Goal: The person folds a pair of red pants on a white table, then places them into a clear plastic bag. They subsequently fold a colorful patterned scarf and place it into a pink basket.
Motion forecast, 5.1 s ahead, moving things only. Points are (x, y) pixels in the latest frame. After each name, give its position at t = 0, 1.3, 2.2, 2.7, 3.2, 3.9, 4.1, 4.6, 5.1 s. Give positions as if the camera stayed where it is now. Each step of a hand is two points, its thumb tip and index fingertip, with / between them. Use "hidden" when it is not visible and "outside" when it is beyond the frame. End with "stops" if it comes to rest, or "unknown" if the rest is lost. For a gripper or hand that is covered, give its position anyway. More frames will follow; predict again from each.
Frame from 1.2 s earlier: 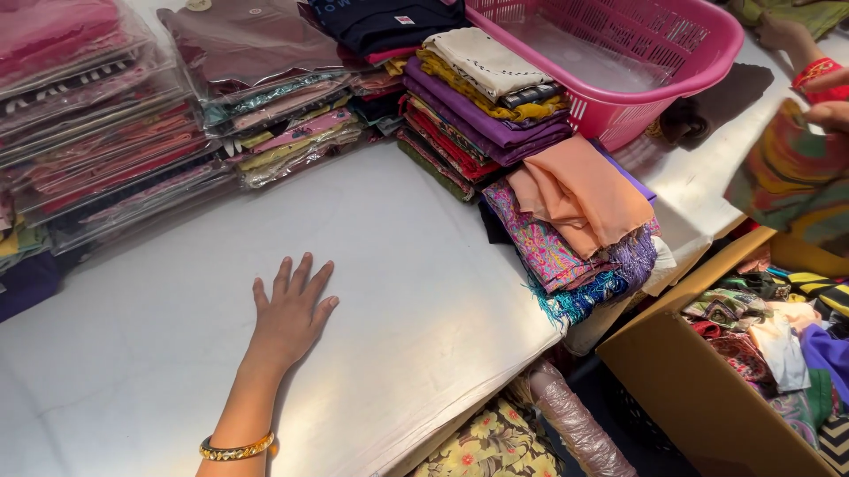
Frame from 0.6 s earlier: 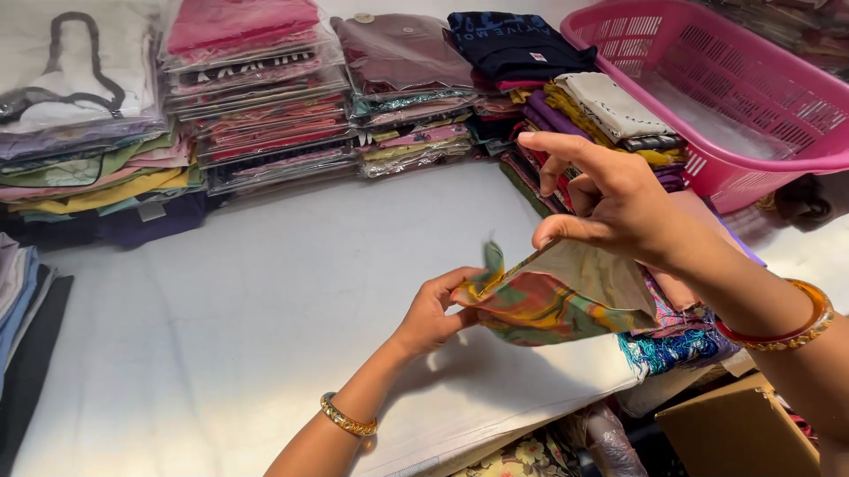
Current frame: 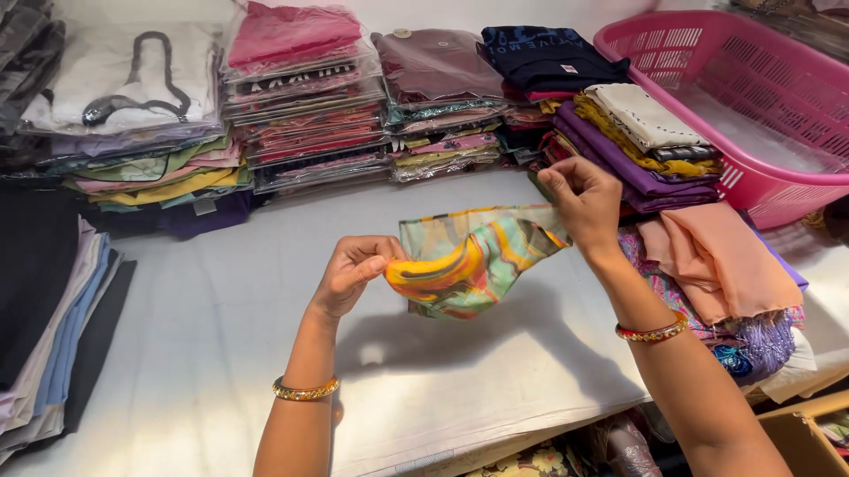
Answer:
colorful marbled scarf: (475, 258) (467, 273) (478, 292) (467, 285) (463, 274) (464, 269) (461, 273) stops
left hand: (380, 261)/(381, 275) (436, 301)/(434, 264) (425, 364)/(424, 347) (401, 285)/(406, 277) (397, 274)/(398, 241) (475, 294)/(483, 272) (481, 297)/(482, 267) (487, 301)/(480, 264) (491, 305)/(484, 268)
right hand: (540, 175)/(547, 177) (507, 244)/(511, 215) (566, 325)/(548, 299) (541, 292)/(543, 282) (529, 267)/(537, 237) (521, 280)/(537, 236) (523, 281)/(541, 236) (525, 287)/(545, 243) (523, 286)/(557, 229)

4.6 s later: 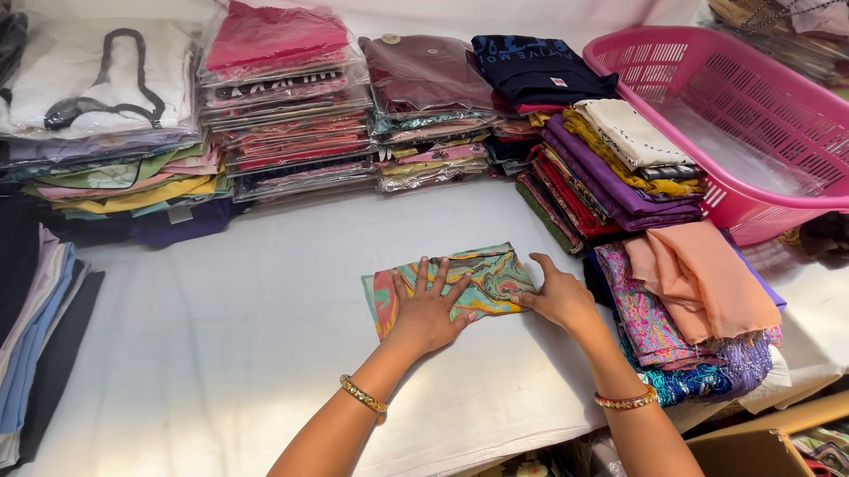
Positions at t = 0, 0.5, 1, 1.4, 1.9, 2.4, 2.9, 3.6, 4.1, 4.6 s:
colorful marbled scarf: (451, 285) (450, 291) (418, 290) (425, 292) (429, 290) (448, 294) (438, 316) (432, 310) (428, 313) (423, 303)
left hand: (475, 316)/(468, 277) (479, 320)/(472, 281) (404, 233)/(409, 234) (400, 272)/(393, 226) (398, 262)/(407, 246) (414, 291)/(426, 263) (405, 292)/(404, 249) (404, 289)/(407, 268) (411, 285)/(404, 232) (417, 270)/(419, 264)
right hand: (514, 301)/(534, 257) (511, 301)/(546, 243) (438, 316)/(422, 268) (415, 347)/(413, 317) (419, 334)/(418, 325) (464, 250)/(461, 255) (448, 285)/(460, 253) (458, 283)/(461, 280) (456, 286)/(451, 281) (446, 322)/(445, 259)

